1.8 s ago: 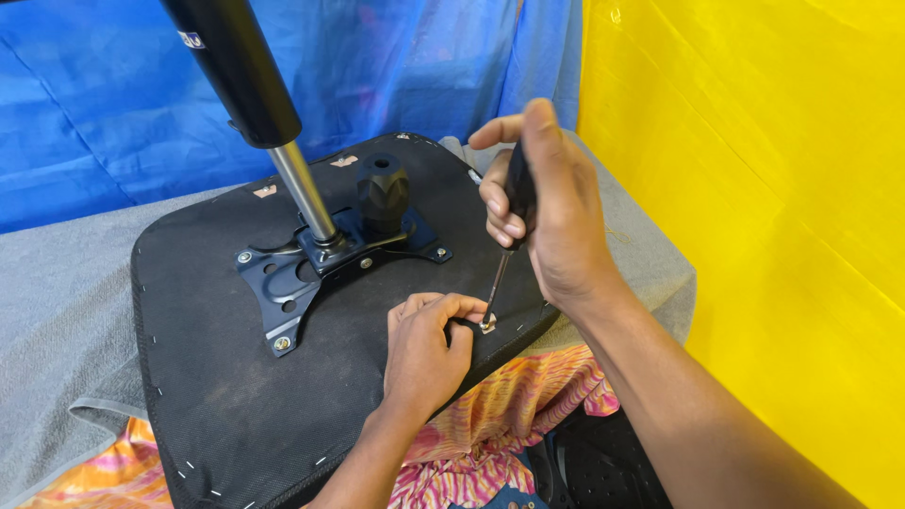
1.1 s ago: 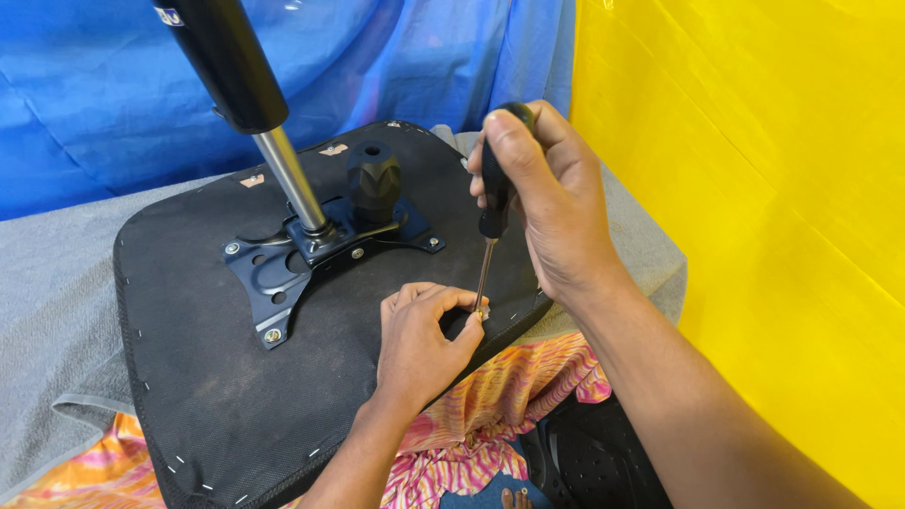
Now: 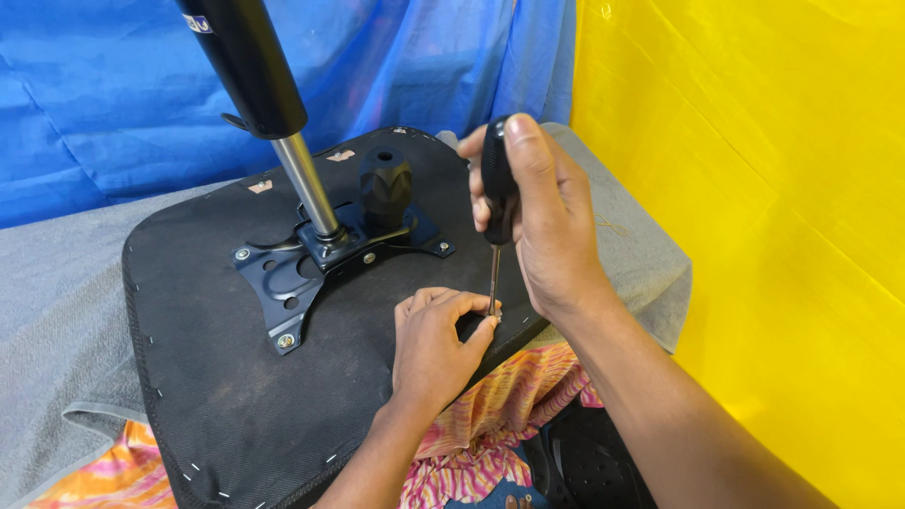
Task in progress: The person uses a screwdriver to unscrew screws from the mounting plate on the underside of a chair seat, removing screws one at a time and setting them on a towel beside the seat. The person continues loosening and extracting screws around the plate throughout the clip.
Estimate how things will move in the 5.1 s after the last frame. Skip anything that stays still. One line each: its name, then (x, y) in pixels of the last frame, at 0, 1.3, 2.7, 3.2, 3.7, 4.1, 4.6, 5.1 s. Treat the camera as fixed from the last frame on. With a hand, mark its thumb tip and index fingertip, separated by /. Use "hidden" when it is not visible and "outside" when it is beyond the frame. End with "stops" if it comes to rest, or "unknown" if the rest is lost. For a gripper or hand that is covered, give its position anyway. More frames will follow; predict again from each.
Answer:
black-handled screwdriver: (498, 216) (497, 210) (544, 210) (532, 214) (503, 219) (501, 218) (484, 224) (483, 228)
small silver screw: (492, 317) (495, 314) (497, 318) (497, 315) (491, 319) (479, 318) (472, 318) hidden
left hand: (492, 324)/(492, 310) (502, 321)/(497, 310) (496, 324)/(498, 311) (502, 319)/(491, 315) (495, 326)/(487, 313) (488, 322)/(476, 313) (473, 326)/(468, 312) (469, 330)/(457, 314)
right hand: (523, 122)/(467, 151) (502, 123)/(481, 142) (535, 118)/(547, 136) (578, 111)/(503, 129) (459, 143)/(495, 154) (533, 120)/(488, 145) (445, 146)/(481, 174) (507, 143)/(457, 160)

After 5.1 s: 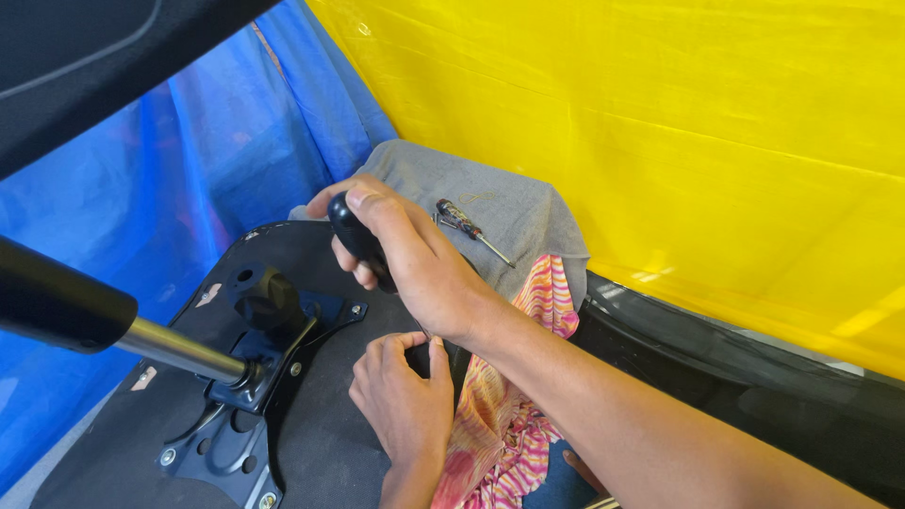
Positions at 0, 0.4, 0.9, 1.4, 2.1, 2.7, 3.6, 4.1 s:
black-handled screwdriver: (379, 266) (357, 268) (388, 250) (367, 255) (380, 254) (382, 251) (341, 270) (371, 251)
right hand: (346, 188)/(318, 226) (297, 258)/(333, 246) (318, 228)/(339, 237) (309, 245)/(345, 256) (364, 185)/(314, 217) (307, 259)/(341, 243) (278, 272)/(318, 252) (287, 235)/(335, 228)

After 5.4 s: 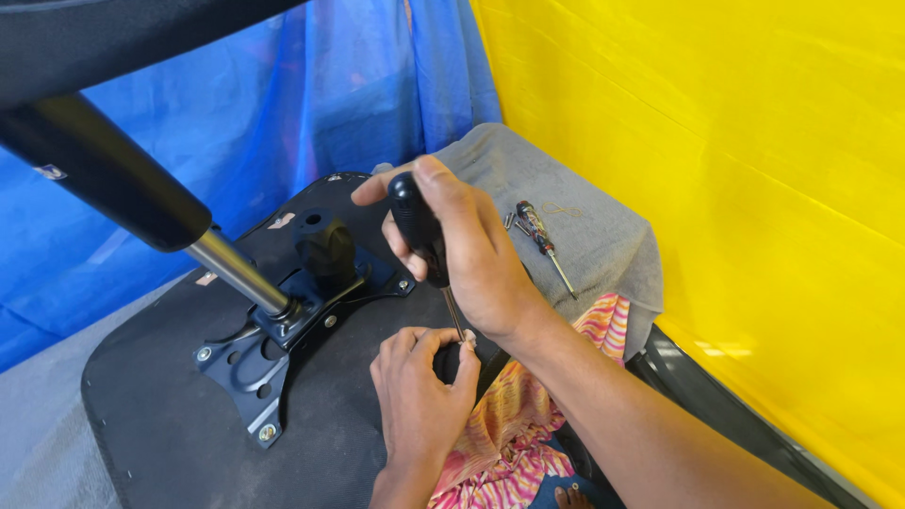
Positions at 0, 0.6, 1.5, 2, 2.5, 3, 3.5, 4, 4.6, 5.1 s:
black-handled screwdriver: (431, 257) (469, 253) (450, 265) (462, 255) (457, 268) (452, 261) (473, 251) (442, 265) (444, 251) (447, 253)
right hand: (429, 169)/(370, 208) (406, 196)/(444, 196) (417, 206)/(422, 203) (470, 150)/(409, 188) (413, 212)/(452, 203) (464, 164)/(409, 203) (426, 182)/(441, 202) (451, 134)/(407, 214) (433, 120)/(411, 190) (401, 165)/(415, 203)

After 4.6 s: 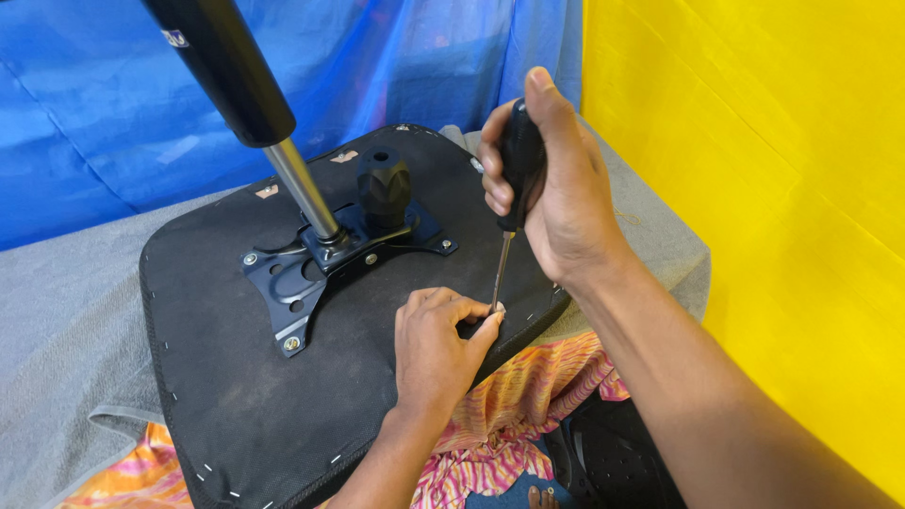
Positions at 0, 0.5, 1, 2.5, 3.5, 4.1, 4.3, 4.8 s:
black-handled screwdriver: (513, 205) (516, 208) (518, 212) (535, 205) (497, 205) (506, 213) (495, 210) (483, 213)
right hand: (544, 70)/(497, 139) (500, 107)/(497, 152) (516, 28)/(524, 143) (545, 57)/(556, 154) (468, 94)/(528, 172) (527, 64)/(508, 154) (505, 84)/(474, 147) (469, 87)/(471, 158)

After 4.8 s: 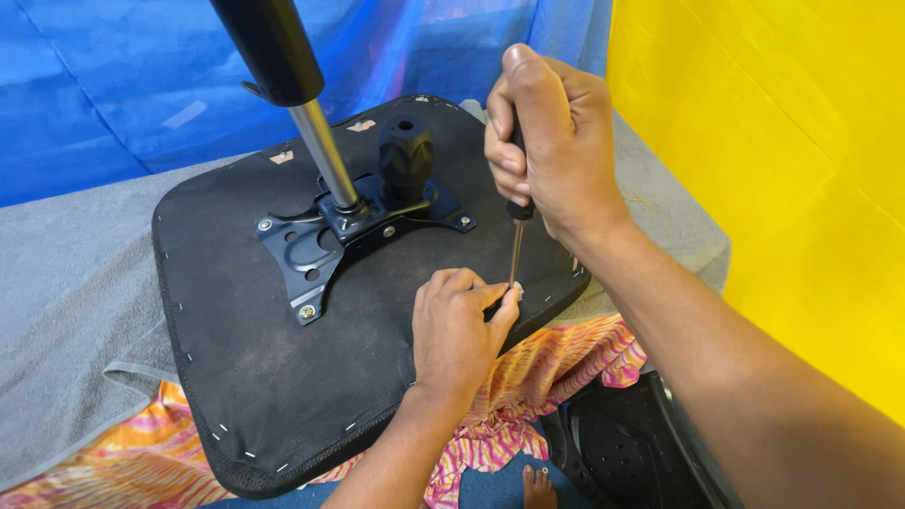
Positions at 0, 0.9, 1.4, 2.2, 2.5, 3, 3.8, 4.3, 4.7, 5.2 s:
black-handled screwdriver: (522, 191) (564, 178) (641, 207) (604, 201) (658, 188) (656, 235) (638, 231) (694, 177) (719, 125) (709, 116)
black swivel chair: (353, 233) (353, 233) (353, 233) (402, 238) (413, 235) stops
left hand: (517, 295)/(508, 285) (522, 303)/(503, 275) (506, 288)/(502, 275) (510, 257)/(504, 258) (509, 258)/(502, 256) (506, 262)/(499, 257) (600, 256)/(582, 248) (597, 255)/(594, 241) (605, 253)/(594, 242) (608, 254)/(592, 241)
right hand: (522, 54)/(513, 132) (512, 94)/(531, 136) (610, 218)/(627, 226) (594, 207)/(596, 198) (607, 185)/(607, 187) (603, 236)/(603, 239) (589, 237)/(605, 243) (663, 88)/(669, 126) (729, 2)/(721, 63) outside/(711, 56)

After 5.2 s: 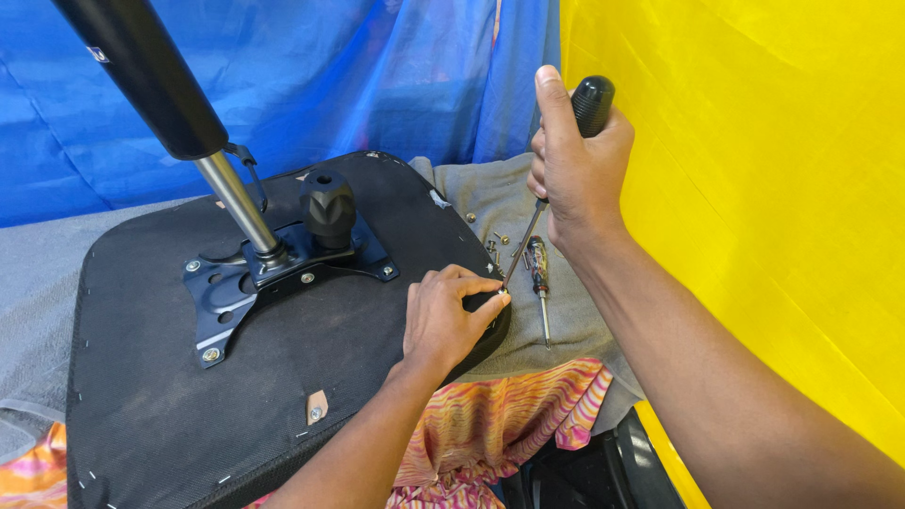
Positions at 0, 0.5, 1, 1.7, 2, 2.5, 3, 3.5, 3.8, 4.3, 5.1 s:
black-handled screwdriver: (554, 177) (539, 177) (530, 185) (521, 183) (531, 184) (519, 182) (518, 186) (542, 194) (534, 191) (552, 192) (554, 196)
left hand: (507, 299)/(497, 286) (504, 296)/(500, 286) (501, 304)/(494, 285) (496, 303)/(494, 283) (495, 303)/(494, 285) (495, 301)/(493, 283) (487, 303)/(489, 267) (475, 301)/(486, 265) (477, 300)/(489, 269) (500, 302)/(500, 285) (503, 303)/(503, 288)
right hand: (542, 77)/(551, 125) (592, 79)/(537, 113) (511, 87)/(536, 102) (546, 87)/(519, 111) (558, 70)/(520, 90) (546, 88)/(506, 118) (524, 109)/(524, 107) (504, 117)/(543, 118) (523, 104)/(523, 119) (526, 97)/(562, 109) (523, 88)/(536, 108)

